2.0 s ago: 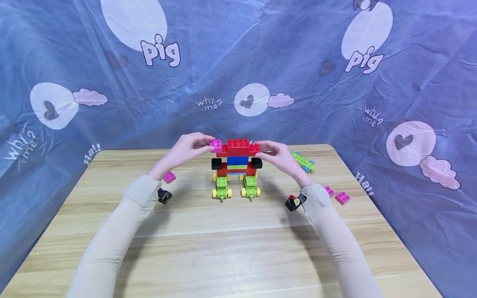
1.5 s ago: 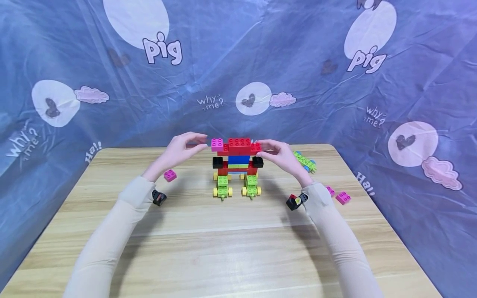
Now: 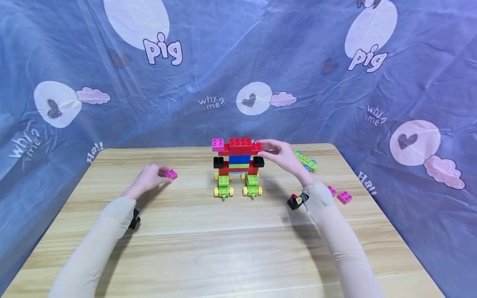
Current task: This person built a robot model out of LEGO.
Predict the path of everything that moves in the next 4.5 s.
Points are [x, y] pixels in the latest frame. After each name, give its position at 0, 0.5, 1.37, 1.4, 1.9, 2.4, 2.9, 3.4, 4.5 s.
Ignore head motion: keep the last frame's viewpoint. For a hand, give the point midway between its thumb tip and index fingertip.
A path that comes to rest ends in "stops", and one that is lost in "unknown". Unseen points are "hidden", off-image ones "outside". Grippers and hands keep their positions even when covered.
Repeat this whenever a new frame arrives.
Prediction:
pink square brick: [171, 175] [172, 173] [179, 155] [180, 154] [188, 148] [195, 140] [202, 137] [207, 137] [211, 139]
left hand: [172, 176] [172, 173] [179, 156] [180, 155] [188, 148] [195, 140] [203, 137] [208, 137] [212, 139]
right hand: [263, 148] [263, 147] [263, 148] [263, 148] [263, 148] [263, 148] [263, 148] [262, 146] [231, 140]

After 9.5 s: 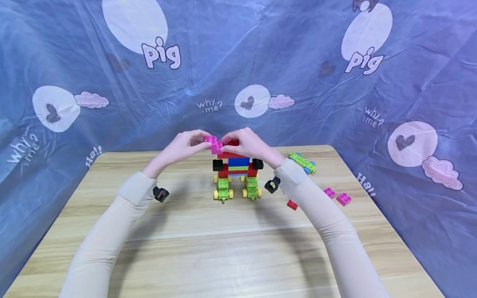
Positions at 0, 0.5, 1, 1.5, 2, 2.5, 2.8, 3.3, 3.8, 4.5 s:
right hand: [224, 147] [224, 147] [224, 148] [224, 148] [224, 148] [230, 142] [245, 140] [272, 146] [297, 154] [334, 175]

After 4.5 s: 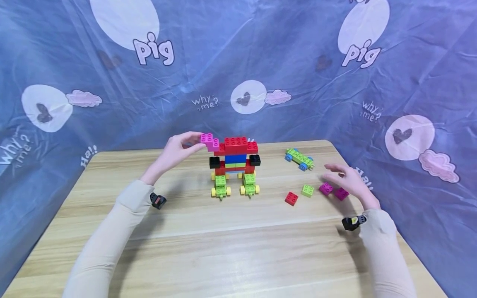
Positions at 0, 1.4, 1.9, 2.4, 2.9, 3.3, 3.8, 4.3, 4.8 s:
pink square brick: [341, 193] [338, 177] [317, 161] [299, 149] [285, 142] [273, 140] [263, 141] [259, 142] [258, 142]
right hand: [331, 171] [342, 177] [322, 159] [304, 149] [289, 142] [277, 140] [265, 141] [260, 142] [260, 143]

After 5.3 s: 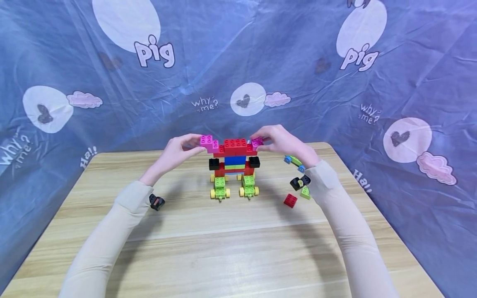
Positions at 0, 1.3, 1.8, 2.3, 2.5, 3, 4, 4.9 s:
pink square brick: [324, 191] [324, 191] [324, 191] [324, 191] [324, 191] [324, 191] [324, 190] [310, 166]
right hand: [258, 144] [259, 143] [266, 141] [284, 148] [294, 151] [319, 165] [329, 192] [316, 167]

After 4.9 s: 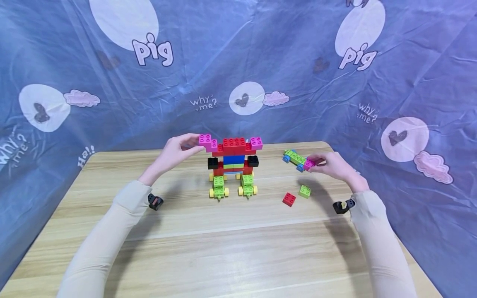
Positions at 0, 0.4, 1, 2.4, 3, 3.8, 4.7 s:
pink square brick: [309, 166] [298, 152] [286, 141] [263, 136] stops
left hand: [206, 143] [206, 143] [206, 143] [205, 143] [206, 141] [237, 129] [257, 140]
right hand: [314, 166] [304, 153] [292, 141] [268, 137] stops

